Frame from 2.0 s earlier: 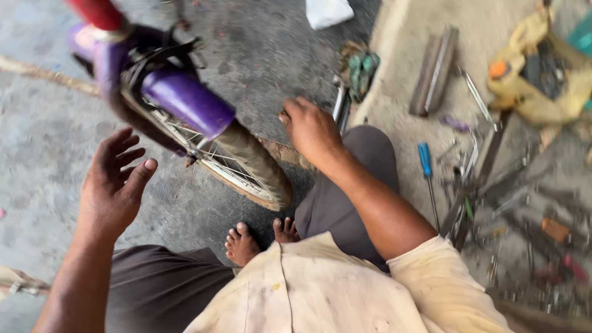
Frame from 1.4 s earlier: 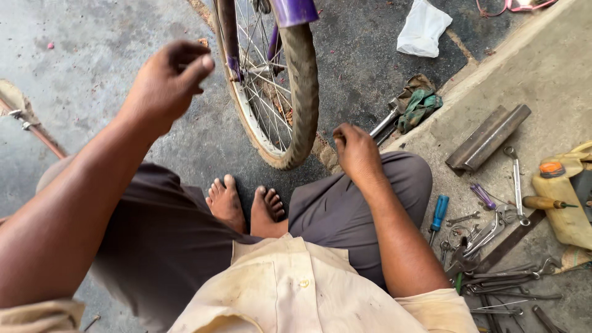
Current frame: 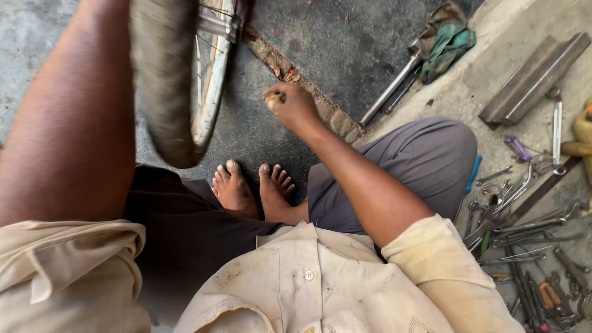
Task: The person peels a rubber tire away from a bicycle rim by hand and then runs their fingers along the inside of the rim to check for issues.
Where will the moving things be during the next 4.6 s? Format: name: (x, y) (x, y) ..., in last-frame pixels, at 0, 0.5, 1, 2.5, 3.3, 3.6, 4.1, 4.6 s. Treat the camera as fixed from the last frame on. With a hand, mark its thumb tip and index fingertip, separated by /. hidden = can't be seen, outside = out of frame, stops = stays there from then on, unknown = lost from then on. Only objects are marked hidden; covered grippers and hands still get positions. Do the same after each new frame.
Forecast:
bicycle front wheel with purple fork: hidden hidden (282, 60) (273, 48) (270, 51) (269, 50) (269, 49) (268, 56)
small brown sandpaper piece: (274, 96) (333, 59) (387, 28) (250, 106) (246, 102) (246, 100) (263, 118) (244, 105)
right hand: (271, 102)/(269, 92) (338, 57)/(331, 48) (381, 31)/(398, 21) (289, 55)/outside (293, 54)/outside (294, 55)/outside (294, 51)/outside (297, 58)/(313, 6)

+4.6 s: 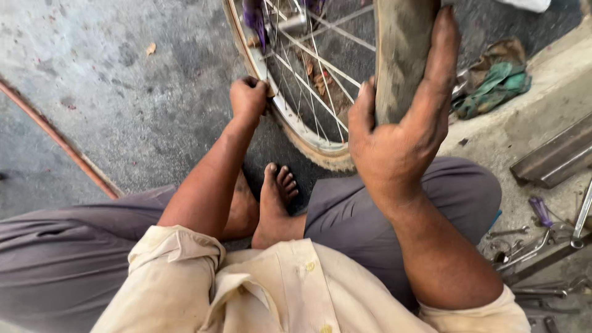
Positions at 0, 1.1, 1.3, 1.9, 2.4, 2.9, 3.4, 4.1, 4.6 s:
bicycle front wheel with purple fork: (331, 67) (332, 57) (330, 59) (332, 59) (335, 57) (341, 57) (339, 56) (344, 58) (344, 51)
small brown sandpaper piece: (269, 92) (281, 100) (282, 104) (280, 103) (274, 97) (271, 78) (279, 94) (279, 96) (285, 100)
left hand: (268, 82)/(268, 90) (276, 84)/(272, 91) (277, 88)/(272, 96) (278, 96)/(276, 105) (273, 87)/(271, 96) (269, 73)/(266, 81) (272, 77)/(267, 83) (277, 82)/(275, 90) (282, 91)/(282, 97)
right hand: (377, 88)/(445, 45) (372, 81)/(446, 27) (370, 80)/(443, 32) (329, 150)/(364, 120) (354, 132)/(394, 101) (355, 134)/(391, 106) (358, 133)/(397, 102) (362, 132)/(401, 104) (363, 128)/(405, 94)

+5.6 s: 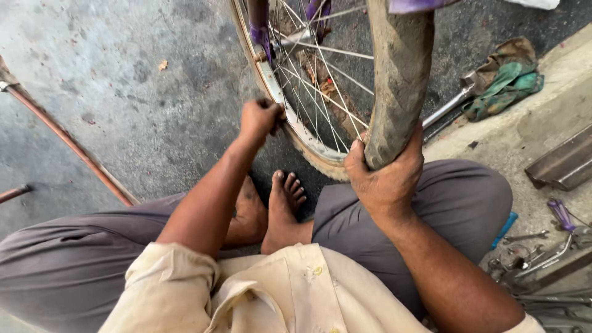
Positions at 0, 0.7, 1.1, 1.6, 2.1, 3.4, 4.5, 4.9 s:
bicycle front wheel with purple fork: (333, 76) (333, 85) (328, 74) (330, 70) (337, 77) (351, 103) (348, 67) (350, 80)
small brown sandpaper piece: (280, 112) (269, 93) (282, 114) (273, 99) (263, 71) (297, 150) (281, 108) (275, 92)
left hand: (275, 95)/(274, 103) (265, 90)/(265, 96) (280, 108)/(279, 116) (268, 82)/(263, 88) (266, 76)/(260, 75) (298, 143)/(296, 148) (280, 99)/(269, 102) (275, 85)/(265, 87)
right hand: (356, 143)/(392, 110) (342, 153)/(387, 122) (343, 143)/(366, 124) (347, 145)/(381, 120) (354, 148)/(386, 122) (367, 183)/(391, 167) (373, 180)/(407, 155) (371, 170)/(402, 152)

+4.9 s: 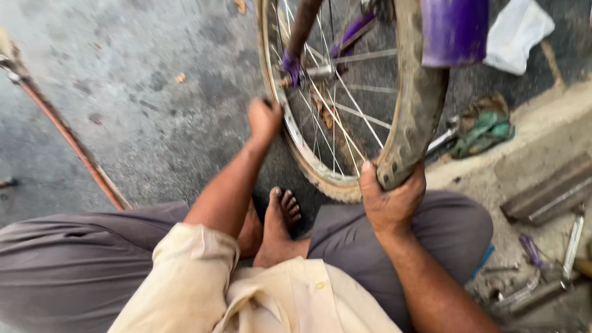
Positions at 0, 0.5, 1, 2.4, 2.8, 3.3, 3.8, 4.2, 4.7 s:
bicycle front wheel with purple fork: (350, 91) (334, 113) (339, 98) (345, 109) (344, 112) (346, 108) (344, 109) (344, 114) (343, 116)
small brown sandpaper piece: (278, 109) (271, 118) (280, 129) (281, 131) (275, 112) (281, 125) (287, 137) (285, 132) (289, 145)
left hand: (279, 103)/(270, 105) (269, 112)/(264, 114) (278, 121)/(276, 127) (278, 119)/(273, 122) (275, 112)/(275, 121) (281, 118)/(278, 126) (287, 130)/(284, 134) (286, 131)/(285, 134) (288, 136)/(286, 142)
right hand: (366, 166)/(392, 151) (350, 175)/(375, 159) (346, 179)/(360, 166) (364, 154)/(402, 127) (363, 153)/(398, 129) (364, 152)/(401, 124) (366, 151)/(405, 122) (365, 153)/(398, 128) (364, 152)/(399, 127)

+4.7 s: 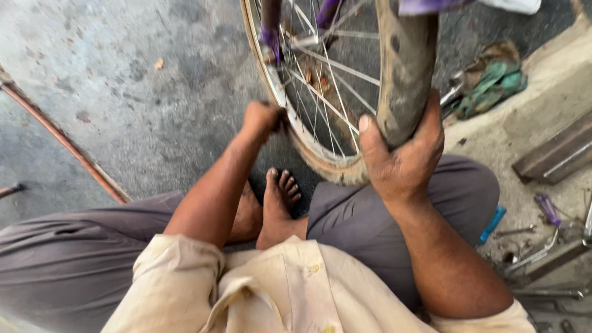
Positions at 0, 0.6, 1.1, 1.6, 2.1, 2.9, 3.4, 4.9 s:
bicycle front wheel with purple fork: (339, 79) (342, 80) (340, 74) (338, 70) (343, 70) (339, 66) (344, 73) (343, 80)
small brown sandpaper piece: (284, 117) (278, 105) (265, 73) (286, 119) (273, 81) (281, 106) stops
left hand: (282, 107)/(281, 113) (279, 101)/(278, 107) (263, 72)/(259, 74) (285, 109)/(284, 113) (275, 82)/(272, 88) (277, 91)/(272, 97) (281, 99)/(279, 107) (283, 105)/(282, 109)
right hand: (365, 122)/(406, 88) (367, 124)/(410, 90) (352, 150)/(403, 114) (363, 136)/(393, 114) (362, 136)/(395, 105) (361, 139)/(402, 105) (364, 141)/(396, 110) (364, 140)/(396, 112)

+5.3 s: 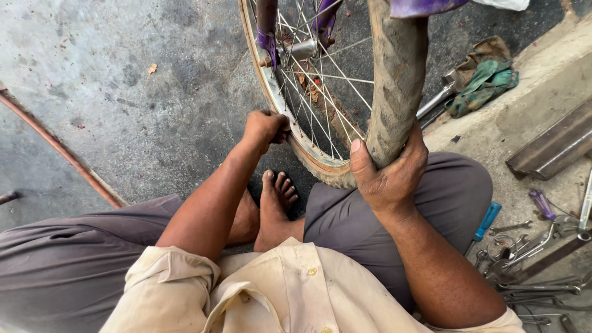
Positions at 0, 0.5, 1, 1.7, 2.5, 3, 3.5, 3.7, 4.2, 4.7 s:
small brown sandpaper piece: (287, 125) (288, 126) (267, 88) (276, 104) (278, 103) (279, 107) (277, 102) (281, 113) (282, 107) (288, 126)
left hand: (282, 113)/(281, 118) (285, 116)/(284, 120) (268, 88)/(267, 92) (274, 100)/(274, 104) (279, 99)/(277, 105) (279, 100)/(279, 107) (276, 97)/(275, 104) (280, 102)/(278, 108) (280, 109)/(280, 115) (284, 111)/(283, 118)
right hand: (356, 145)/(388, 111) (356, 144)/(391, 111) (356, 147)/(389, 115) (360, 146)/(407, 116) (368, 146)/(415, 111) (364, 146)/(404, 112) (365, 144)/(404, 113) (366, 142)/(412, 107) stops

